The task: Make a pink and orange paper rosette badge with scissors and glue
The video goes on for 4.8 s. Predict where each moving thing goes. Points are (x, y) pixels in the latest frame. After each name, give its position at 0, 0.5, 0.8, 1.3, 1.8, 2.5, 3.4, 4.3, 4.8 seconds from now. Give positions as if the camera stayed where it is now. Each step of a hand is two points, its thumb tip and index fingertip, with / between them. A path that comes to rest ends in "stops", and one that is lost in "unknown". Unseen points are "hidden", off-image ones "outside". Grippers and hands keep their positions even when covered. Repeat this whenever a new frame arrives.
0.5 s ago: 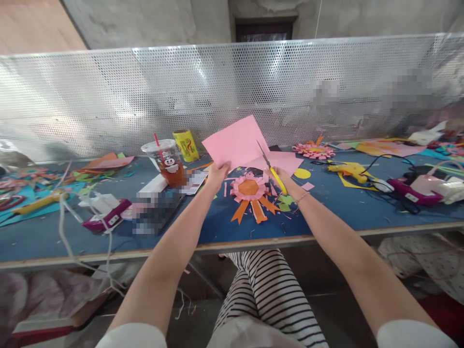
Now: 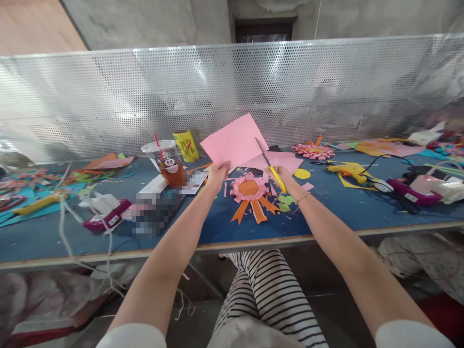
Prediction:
pink paper sheet: (234, 142) (238, 144) (242, 148) (243, 151) (245, 154) (250, 159) (251, 162) (243, 160) (218, 165)
yellow-handled scissors: (271, 169) (272, 167) (274, 167) (277, 167) (278, 166) (280, 166) (281, 165) (281, 163) (287, 166)
left hand: (231, 163)/(226, 167) (234, 163)/(230, 167) (236, 166)/(232, 169) (238, 168)/(234, 171) (240, 170)/(236, 173) (243, 175)/(238, 177) (243, 176)/(239, 178) (233, 167)/(228, 169) (222, 168)/(218, 167)
right hand: (263, 169)/(274, 178) (265, 166)/(275, 176) (267, 164)/(273, 175) (269, 162)/(272, 175) (270, 161)/(274, 174) (273, 159)/(275, 173) (275, 159)/(277, 173) (271, 163)/(277, 172) (286, 171)/(291, 170)

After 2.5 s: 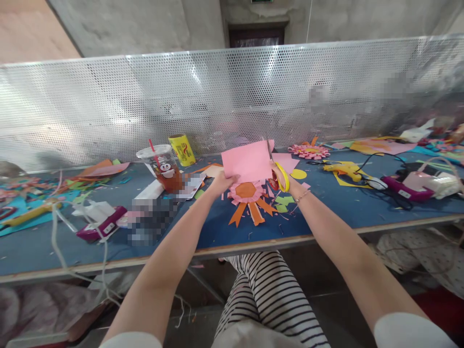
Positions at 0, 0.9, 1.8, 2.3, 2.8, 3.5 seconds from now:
pink paper sheet: (246, 161) (248, 164) (240, 163) (215, 168) (217, 159) (228, 174)
yellow-handled scissors: (276, 167) (277, 166) (277, 165) (283, 167) (297, 175) (298, 177)
left hand: (240, 178)/(235, 179) (240, 179)/(236, 181) (229, 170)/(225, 172) (219, 171)/(215, 170) (222, 174)/(218, 170) (221, 178)/(215, 168)
right hand: (269, 161)/(272, 175) (271, 160)/(274, 174) (267, 165)/(274, 173) (283, 172)/(288, 170) (295, 174)/(301, 174) (267, 186)/(262, 188)

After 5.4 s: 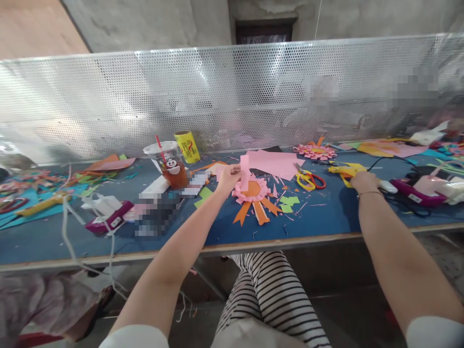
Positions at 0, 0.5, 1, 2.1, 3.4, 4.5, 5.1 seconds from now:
small pink paper strip: (245, 170) (245, 172) (245, 173) (260, 192) (258, 185) (258, 175) (260, 176)
yellow hot glue gun: (349, 170) (347, 160) (340, 153) (288, 171) (301, 162) (318, 175) (318, 175)
left hand: (244, 174)/(243, 169) (244, 174)/(245, 170) (247, 173)/(244, 172) (259, 190)/(257, 193) (257, 184)/(255, 186) (255, 181)/(254, 177) (256, 184)/(258, 180)
right hand: (354, 179)/(362, 176) (352, 170)/(359, 167) (349, 166)/(353, 159) (290, 177)/(293, 174) (299, 172)/(309, 165) (258, 176)/(265, 176) (260, 176)/(266, 172)

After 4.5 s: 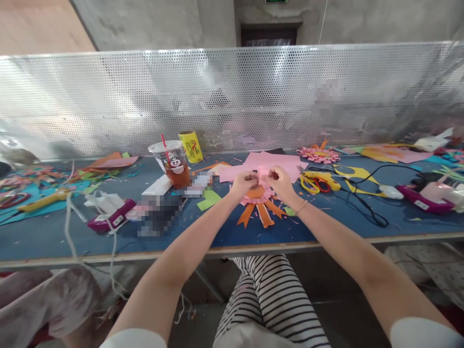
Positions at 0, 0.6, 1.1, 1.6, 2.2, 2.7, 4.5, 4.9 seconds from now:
yellow hot glue gun: (323, 179) (323, 179) (323, 179) (323, 179) (323, 179) (323, 179) hidden (294, 158)

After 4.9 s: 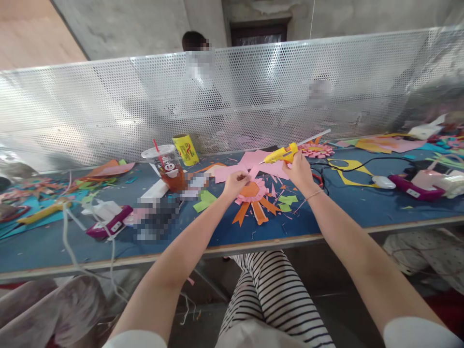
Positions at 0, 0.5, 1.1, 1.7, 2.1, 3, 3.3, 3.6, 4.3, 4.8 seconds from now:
small pink paper strip: (253, 173) (254, 174) (253, 171) (246, 164) (245, 163) (265, 163) (272, 167) (274, 167) (281, 153) (281, 154)
yellow hot glue gun: (284, 155) (281, 156) (280, 156) (301, 162) (321, 167) (324, 172) stops
pink and orange paper rosette: (249, 191) (249, 191) (249, 191) (249, 191) (249, 191) (249, 191) (250, 191) (254, 191) (261, 185) (259, 187)
left hand: (252, 177)/(250, 180) (254, 178)/(251, 181) (252, 176)/(250, 179) (245, 170)/(244, 170) (243, 173)/(244, 168) (249, 181)/(253, 177) (241, 190)/(235, 179) (246, 190)/(242, 178) (253, 181)/(245, 161) (255, 182)/(249, 166)
right hand: (285, 163)/(290, 158) (284, 165)/(287, 160) (286, 165)/(287, 160) (299, 166)/(306, 165) (318, 168)/(324, 169) (267, 171)/(269, 172) (272, 171)/(276, 172) (273, 172)/(277, 172) (280, 162)/(280, 162) (279, 163)/(279, 161)

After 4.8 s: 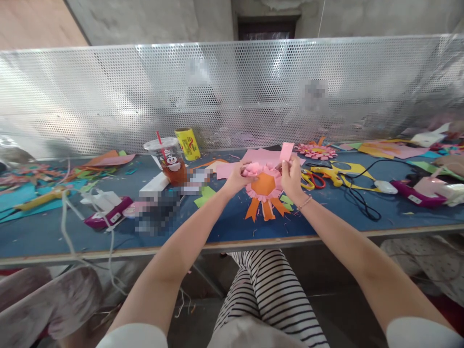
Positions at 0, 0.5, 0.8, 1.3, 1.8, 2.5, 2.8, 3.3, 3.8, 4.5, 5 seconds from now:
small pink paper strip: (286, 153) (302, 143) (287, 151) (281, 162) (262, 155) hidden hidden hidden hidden hidden hidden
pink and orange paper rosette: (263, 185) (248, 160) (246, 159) (258, 173) (256, 171) (255, 172) (254, 173) (254, 173) (249, 164) (255, 163) (251, 164)
left hand: (258, 180)/(252, 163) (244, 168)/(246, 168) (246, 173)/(249, 176) (251, 177)/(253, 176) (248, 170)/(243, 170) (250, 171)/(242, 169) (250, 171)/(242, 170) (250, 171)/(243, 169) (244, 168)/(246, 169) (251, 179)/(255, 181) (248, 173)/(250, 173)
right hand: (284, 162)/(283, 160) (299, 154)/(307, 144) (289, 163)/(289, 152) (280, 166)/(273, 160) (266, 151)/(262, 150) (258, 159)/(252, 157) (259, 157)/(253, 158) (257, 156)/(251, 158) (265, 158)/(256, 164) (278, 192)/(257, 175) (276, 189)/(255, 167)

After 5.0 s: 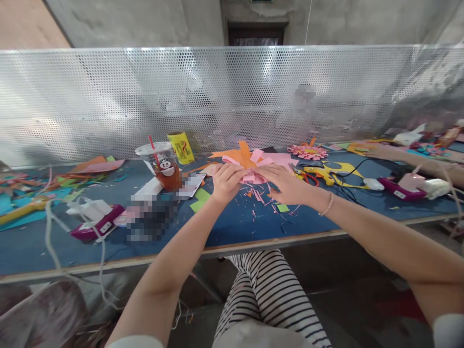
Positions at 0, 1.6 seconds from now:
pink and orange paper rosette: (248, 167) (241, 188)
right hand: (273, 190)/(252, 169) (297, 180)/(300, 176)

